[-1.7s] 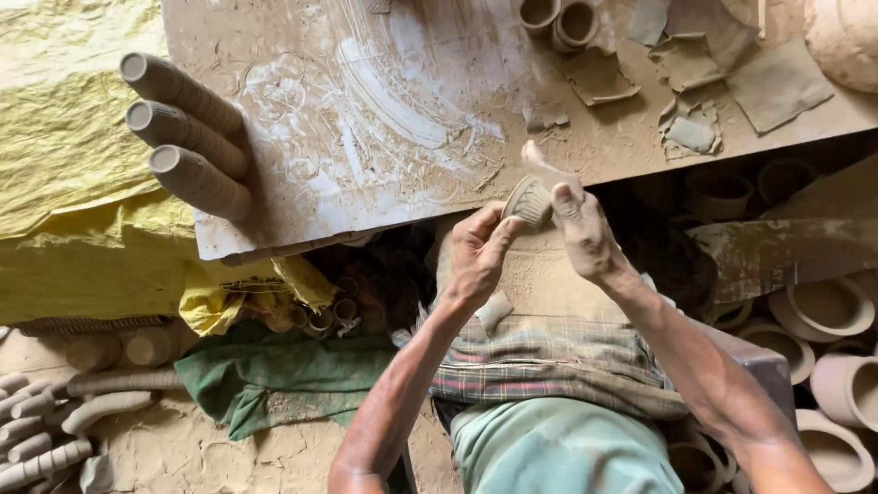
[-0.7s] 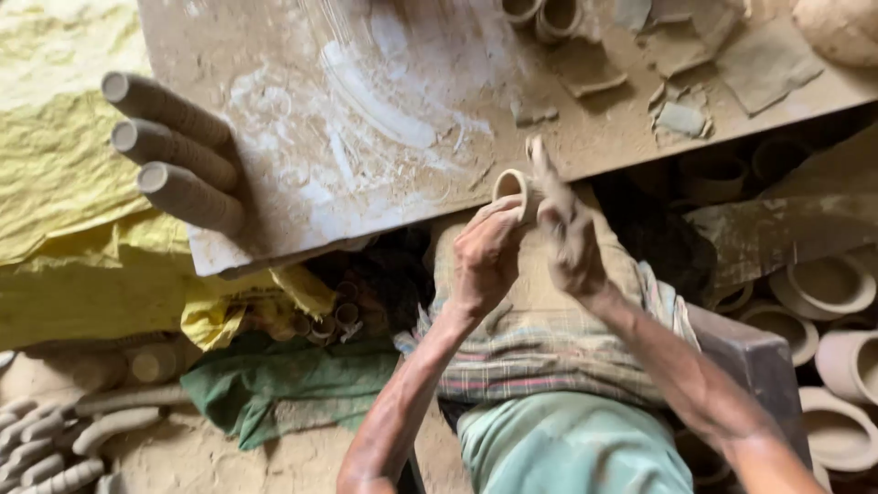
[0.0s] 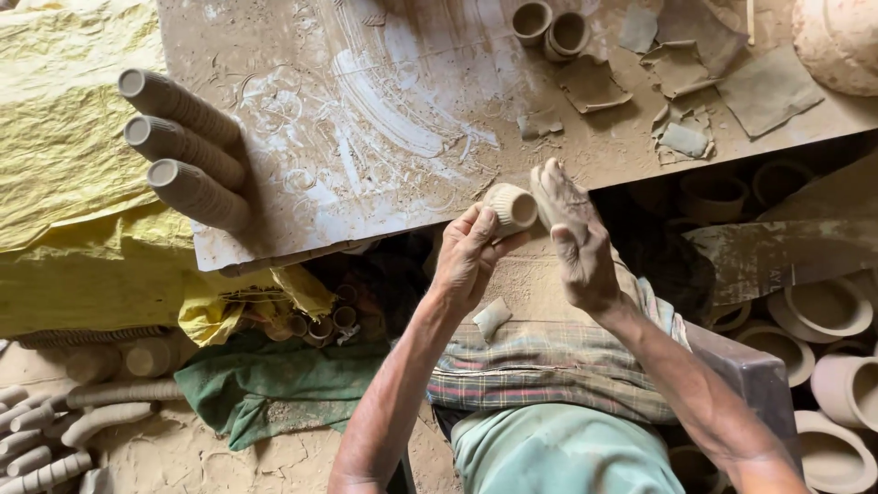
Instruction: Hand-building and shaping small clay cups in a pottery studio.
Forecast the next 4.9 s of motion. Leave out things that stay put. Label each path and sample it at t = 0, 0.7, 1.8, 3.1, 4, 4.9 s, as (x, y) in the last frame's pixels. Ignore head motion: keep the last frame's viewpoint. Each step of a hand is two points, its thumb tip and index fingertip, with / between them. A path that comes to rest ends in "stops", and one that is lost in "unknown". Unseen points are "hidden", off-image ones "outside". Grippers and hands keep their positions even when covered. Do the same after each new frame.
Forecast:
small ribbed clay cup: (510, 209) (502, 197) (509, 200) (502, 211) (495, 193) (514, 207)
left hand: (489, 210)/(508, 200) (498, 211)/(510, 213) (512, 223)/(519, 222) (473, 204)/(497, 201) (512, 221)/(521, 221) (520, 234)/(529, 221)
right hand: (566, 224)/(541, 174) (532, 219)/(523, 174) (527, 214)/(528, 162) (553, 226)/(532, 197) (566, 186)/(520, 174) (565, 191)/(528, 185)

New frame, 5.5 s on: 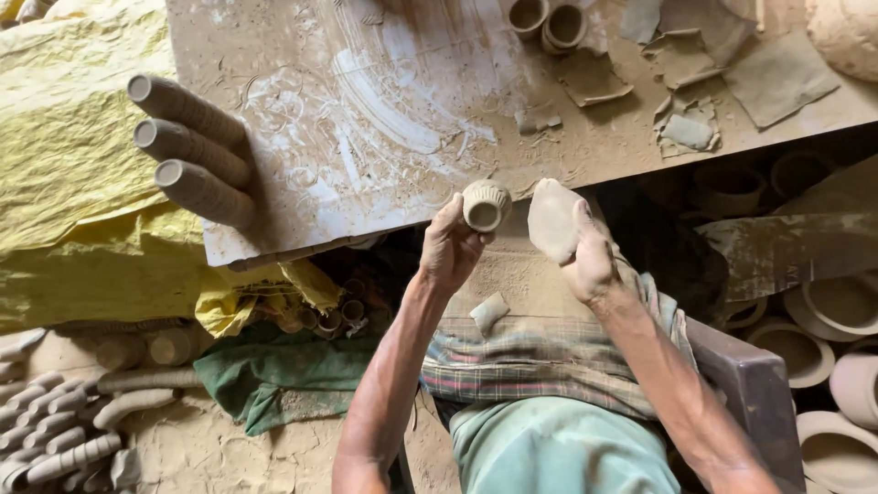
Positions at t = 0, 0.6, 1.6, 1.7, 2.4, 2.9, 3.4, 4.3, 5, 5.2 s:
small ribbed clay cup: (486, 206) (506, 199) (504, 196) (496, 202) (478, 202) (337, 191) (288, 148) (217, 86) stops
small ribbed clay cup: (527, 15) (527, 15) (527, 15) (527, 15) (527, 15) (527, 15) (527, 15) (527, 15) (439, 129) (487, 228)
flat clay-coated sanding pad: (553, 221) hidden (523, 186) (534, 213) (548, 227) (569, 232) (582, 245) (564, 248) (557, 249) (554, 256)
left hand: (454, 196)/(480, 189) (489, 213)/(503, 210) (501, 215)/(502, 210) (483, 211)/(497, 215) (456, 196)/(471, 197) (347, 192)/(319, 174) (249, 100)/(249, 80) (495, 54)/(496, 11) (410, 122)/(442, 127) (459, 211)/(465, 228)
right hand: (585, 198)/(554, 185) (553, 239)/(546, 192) (536, 200)/(513, 171) (552, 204)/(523, 186) (572, 209)/(543, 202) (592, 211)/(563, 199) (604, 224)/(580, 219) (596, 236)/(577, 234) (583, 245)/(572, 237) (581, 247)/(564, 243)

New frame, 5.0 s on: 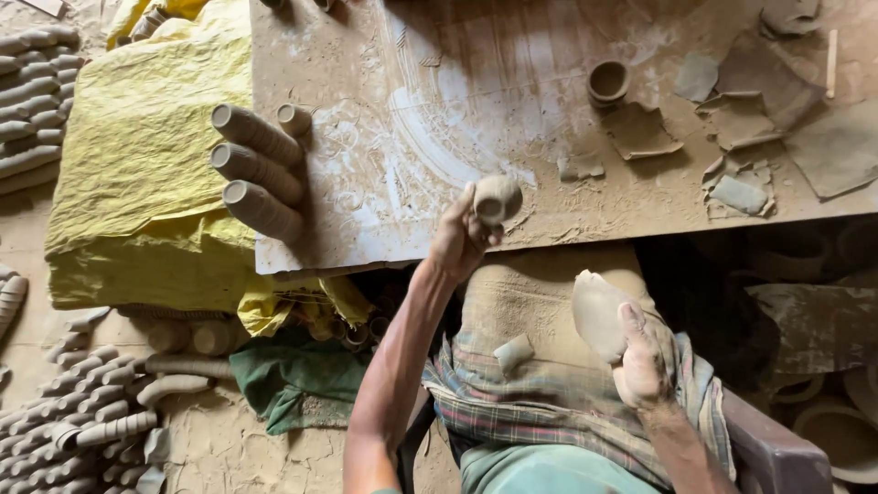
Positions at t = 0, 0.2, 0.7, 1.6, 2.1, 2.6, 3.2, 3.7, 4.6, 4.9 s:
small ribbed clay cup: (497, 199) (533, 304) (532, 308) (544, 311) (555, 320) (584, 330) (599, 338) (564, 342) hidden hidden
flat clay-coated sanding pad: (602, 316) (597, 326) (603, 338) (591, 323) (617, 345) (624, 341) (599, 362) (588, 348) (590, 333) (567, 344)
left hand: (470, 182)/(500, 188) (507, 277)/(511, 290) (506, 282)/(545, 295) (515, 284)/(552, 301) (531, 294)/(560, 308) (596, 363)/(575, 306) (534, 312)/(542, 315) (575, 342)/(558, 317) (581, 353)/(561, 320) (561, 310)/(568, 293)
right hand: (630, 317)/(619, 305) (627, 322)/(609, 314) (637, 330)/(620, 321) (640, 325)/(595, 286) (645, 301)/(617, 308) (594, 288)/(593, 298) (597, 289)/(586, 296) (565, 307)/(548, 310) (567, 286)/(551, 297) (567, 304)/(543, 296)

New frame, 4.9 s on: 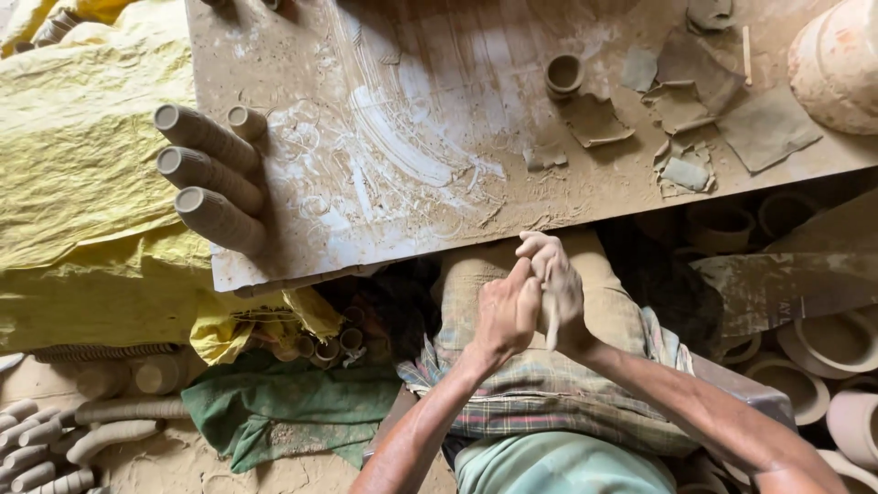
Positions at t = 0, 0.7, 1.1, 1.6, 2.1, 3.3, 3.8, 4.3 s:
flat clay-coated sanding pad: (551, 312) (542, 296) (556, 302) (558, 305) (560, 307) (554, 301) (509, 344) (557, 310)
left hand: (537, 286)/(539, 272) (517, 283)/(515, 273) (511, 279)/(511, 274) (527, 283)/(532, 284) (557, 325)/(536, 290) (547, 308)/(528, 276) (519, 278)/(530, 273) (559, 334)/(537, 301)
right hand: (549, 273)/(523, 270) (539, 251)/(521, 271) (538, 244)/(535, 268) (533, 281)/(518, 273) (523, 262)/(505, 289) (529, 240)/(518, 265) (534, 254)/(526, 271) (539, 244)/(515, 273)

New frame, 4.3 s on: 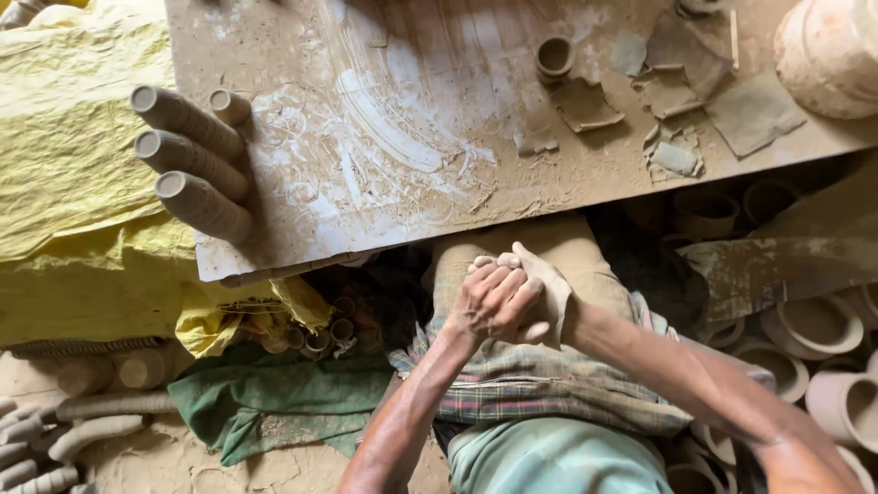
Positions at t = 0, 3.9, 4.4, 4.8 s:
small ribbed clay cup: hidden hidden (573, 245) (535, 270)

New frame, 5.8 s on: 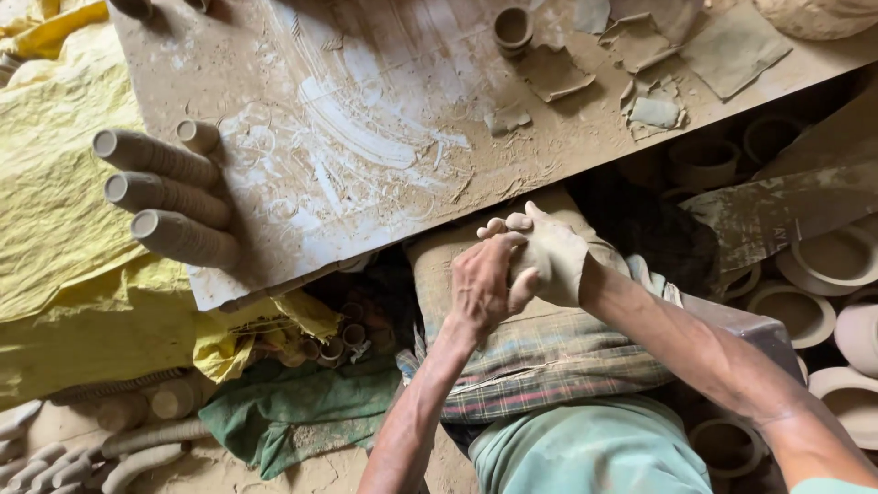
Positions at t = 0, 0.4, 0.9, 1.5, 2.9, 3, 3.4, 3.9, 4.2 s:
flat clay-coated sanding pad: (558, 259) (538, 273) (545, 268) (540, 262) (538, 265) (536, 263) (521, 283) (520, 289) (546, 268)
left hand: (529, 267)/(516, 242) (523, 258)/(518, 246) (526, 258)/(524, 245) (462, 227)/(502, 237) (536, 278)/(518, 248) (523, 267)/(515, 247) (511, 253)/(525, 251) (522, 258)/(528, 245) (521, 221)/(543, 236)
right hand: (512, 244)/(526, 227) (530, 202)/(501, 231) (527, 248)/(505, 238) (503, 271)/(503, 263) (511, 199)/(480, 234) (518, 196)/(487, 231) (515, 238)/(497, 243) (520, 223)/(499, 237) (552, 176)/(528, 200)

